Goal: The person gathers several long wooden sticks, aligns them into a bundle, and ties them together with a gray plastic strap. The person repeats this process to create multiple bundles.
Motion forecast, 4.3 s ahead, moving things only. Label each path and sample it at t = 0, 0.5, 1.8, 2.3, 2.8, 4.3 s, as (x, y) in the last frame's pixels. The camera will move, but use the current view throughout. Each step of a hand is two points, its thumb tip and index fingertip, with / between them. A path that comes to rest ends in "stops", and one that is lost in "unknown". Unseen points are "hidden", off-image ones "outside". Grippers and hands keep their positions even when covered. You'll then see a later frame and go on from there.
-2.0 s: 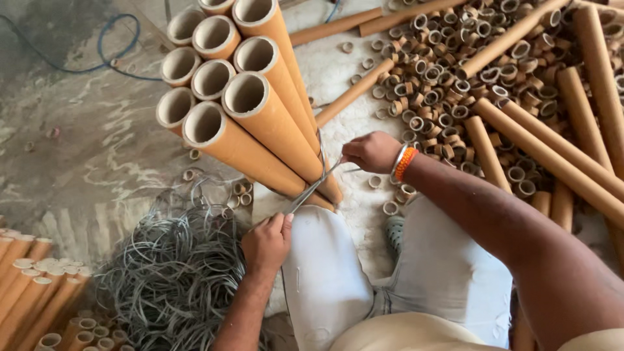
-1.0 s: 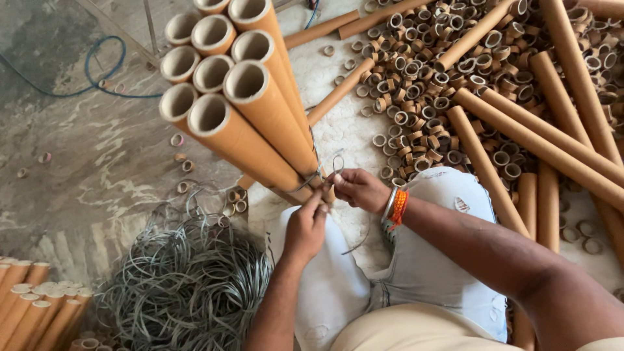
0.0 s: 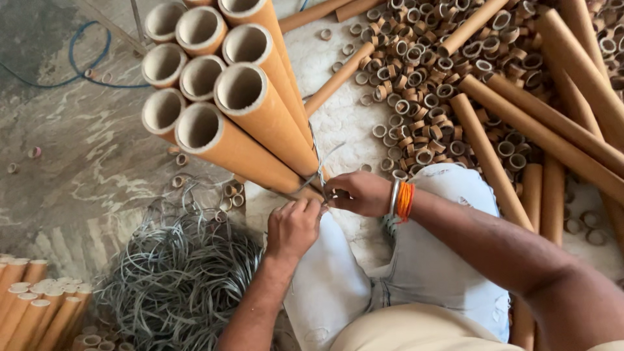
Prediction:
bundle of brown cardboard tubes: (253, 117) (248, 120) (268, 113) (266, 115) (267, 115) (240, 150)
gray plastic strap: (318, 177) (312, 180) (319, 169) (319, 174) (319, 181) (294, 219)
left hand: (323, 204)/(314, 207) (299, 210)/(290, 219) (347, 211)/(344, 216) (350, 213)/(345, 218) (338, 227)/(332, 235) (230, 153)/(164, 124)
right hand: (331, 207)/(328, 198) (335, 156)/(344, 150) (324, 166)/(323, 177) (319, 161)/(320, 175) (339, 124)/(350, 118) (285, 117)/(295, 130)

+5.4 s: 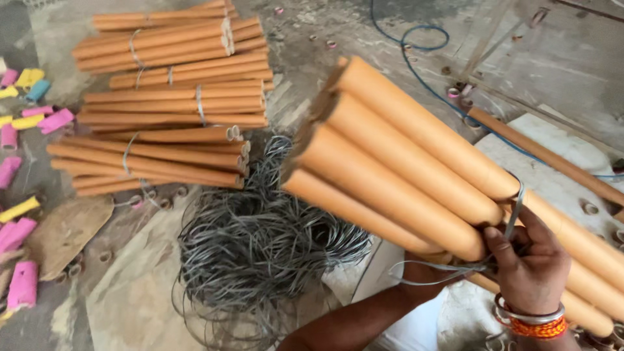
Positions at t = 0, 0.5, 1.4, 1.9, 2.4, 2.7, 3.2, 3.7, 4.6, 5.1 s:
bundle of brown cardboard tubes: (453, 195) (211, 29) hidden hidden hidden hidden hidden hidden hidden hidden
gray plastic strap: (509, 224) (192, 37) hidden hidden hidden hidden hidden hidden hidden hidden
left hand: (473, 266)/(453, 216) (119, 39)/(127, 30) (455, 264)/(456, 248) (473, 327)/(476, 310) (453, 322)/(454, 306) (458, 332)/(460, 316) (597, 285)/(572, 230) outside/(610, 328) outside outside
right hand: (488, 227)/(510, 197) (422, 265)/(410, 229) (537, 333)/(537, 298) outside outside outside outside outside outside outside

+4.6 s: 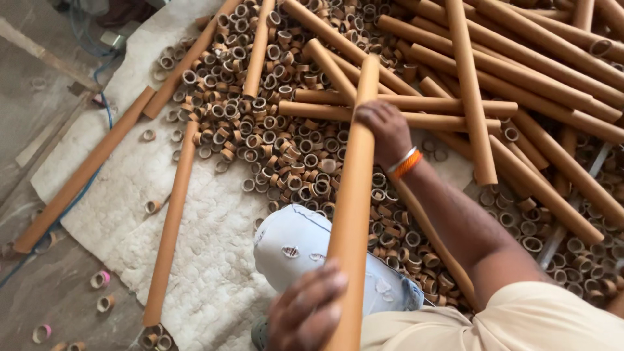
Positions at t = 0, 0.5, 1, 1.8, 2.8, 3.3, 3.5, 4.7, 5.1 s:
long brown cardboard tube: (355, 200) (353, 221) (401, 193) (354, 220) (255, 244) (165, 236) (172, 243) (206, 264) (204, 261)
long brown cardboard tube: (469, 86) (469, 86) (487, 106) (376, 138) (269, 151) (240, 221) (240, 221) (186, 215) (211, 247)
long brown cardboard tube: (371, 122) (336, 170) (270, 182) stops
left hand: (336, 311)/(333, 300) (361, 309)/(353, 298) (380, 300)/(379, 279) (341, 338)/(339, 340) outside/(210, 349) (241, 268)/(207, 267) (240, 265)/(219, 270) (263, 278)/(258, 286) (262, 275)/(260, 283)
right hand: (352, 135)/(354, 118) (341, 172)/(346, 154) (411, 143)/(419, 127) (352, 176)/(349, 160) (284, 189)/(269, 169) (171, 208)/(142, 212) (212, 200)/(184, 188) (234, 228)/(239, 216) (279, 274)/(277, 260)

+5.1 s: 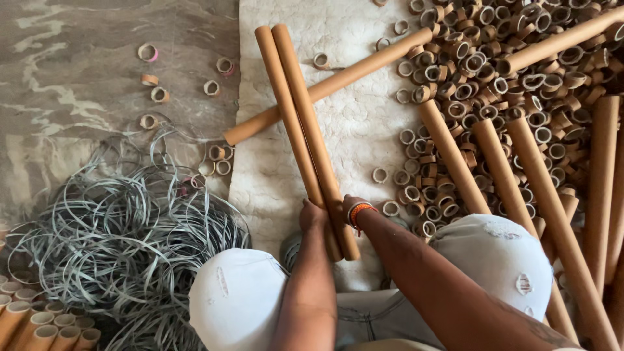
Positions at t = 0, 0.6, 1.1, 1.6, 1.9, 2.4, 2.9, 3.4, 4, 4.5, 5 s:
long brown cardboard tube: (298, 144) (299, 136) (301, 144) (303, 138) (291, 138) (301, 147) (305, 137) (293, 134) (294, 132) (300, 135) (307, 138)
long brown cardboard tube: (470, 190) (470, 190) (470, 190) (470, 190) (473, 216) (454, 113) (324, 140) (328, 132) (328, 129) (335, 133) (328, 138)
left hand: (322, 203)/(311, 204) (322, 205)/(306, 193) (328, 206)/(314, 193) (331, 216)/(322, 201) (334, 216)/(327, 202) (344, 214)/(335, 202) (329, 206)/(322, 209) (318, 201)/(317, 207) (331, 205)/(322, 206) (328, 212)/(317, 210) (345, 223)/(338, 213)
right hand: (341, 222)/(348, 209) (334, 234)/(335, 226) (335, 198)/(331, 176) (494, 186)/(494, 180) (471, 271)/(484, 262) (441, 128)/(450, 114) (329, 188)/(344, 170) (329, 201)/(338, 188) (334, 197)/(337, 191) (324, 189)/(328, 175) (455, 156)/(461, 146)

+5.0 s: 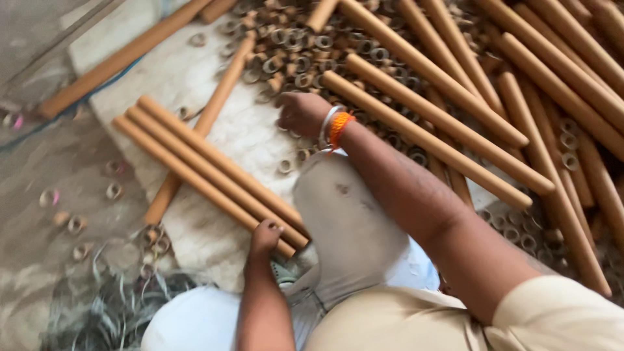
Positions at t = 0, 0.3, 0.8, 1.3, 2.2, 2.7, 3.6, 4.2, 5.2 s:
long brown cardboard tube: (203, 185) (201, 191) (208, 188) (203, 193) (198, 195) (195, 196) (202, 198) (200, 201) (209, 198)
long brown cardboard tube: (427, 140) (423, 134) (387, 146) (243, 82) (239, 162) (235, 167) (239, 167) (235, 177) (235, 177)
left hand: (284, 226)/(276, 223) (282, 229)/(275, 224) (285, 220)/(278, 216) (277, 220)/(267, 218) (264, 227)/(251, 228) (261, 225)/(246, 229) (272, 237)/(260, 238) (293, 249)/(284, 243) (297, 236)/(294, 232)
right hand: (286, 122)/(288, 112) (420, 151)/(432, 133) (407, 176)/(413, 166) (239, 86)/(247, 78) (273, 189)/(273, 179) (273, 193)/(268, 178) (277, 206)/(270, 196) (227, 197)/(224, 180) (446, 142)/(473, 119)

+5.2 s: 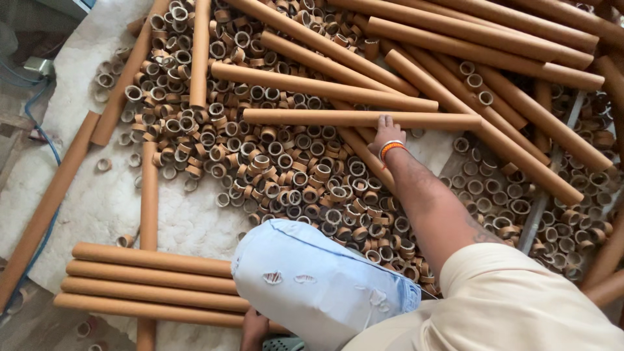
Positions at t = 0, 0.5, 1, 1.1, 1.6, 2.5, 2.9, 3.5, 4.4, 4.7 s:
long brown cardboard tube: (171, 312) (172, 318) (167, 332) (169, 335) outside (160, 332) (154, 327) hidden hidden hidden
long brown cardboard tube: (362, 119) (347, 163) (182, 173) (163, 187) (172, 305) (174, 311) (164, 313) (165, 316) (143, 327) (150, 325)
long brown cardboard tube: (325, 89) (325, 89) (325, 89) (325, 89) (325, 89) (325, 89) (325, 89) (325, 89) (304, 176) (299, 197)
left hand: (275, 303)/(272, 297) (266, 300)/(264, 293) (255, 299)/(246, 291) (252, 298)/(240, 292) (193, 329)/(202, 307) (208, 312)/(196, 320) (213, 313)/(197, 324) (212, 314)/(202, 318) (221, 317)/(217, 310) (226, 314)/(221, 308)
right hand: (371, 145)/(385, 113) (361, 179)/(365, 162) (230, 198)/(221, 194) (179, 214)/(167, 194) (184, 328)/(186, 306) (227, 325)/(205, 306) (224, 328)/(209, 319) outside/(164, 340) (359, 216)/(354, 190) (337, 228)/(342, 211)

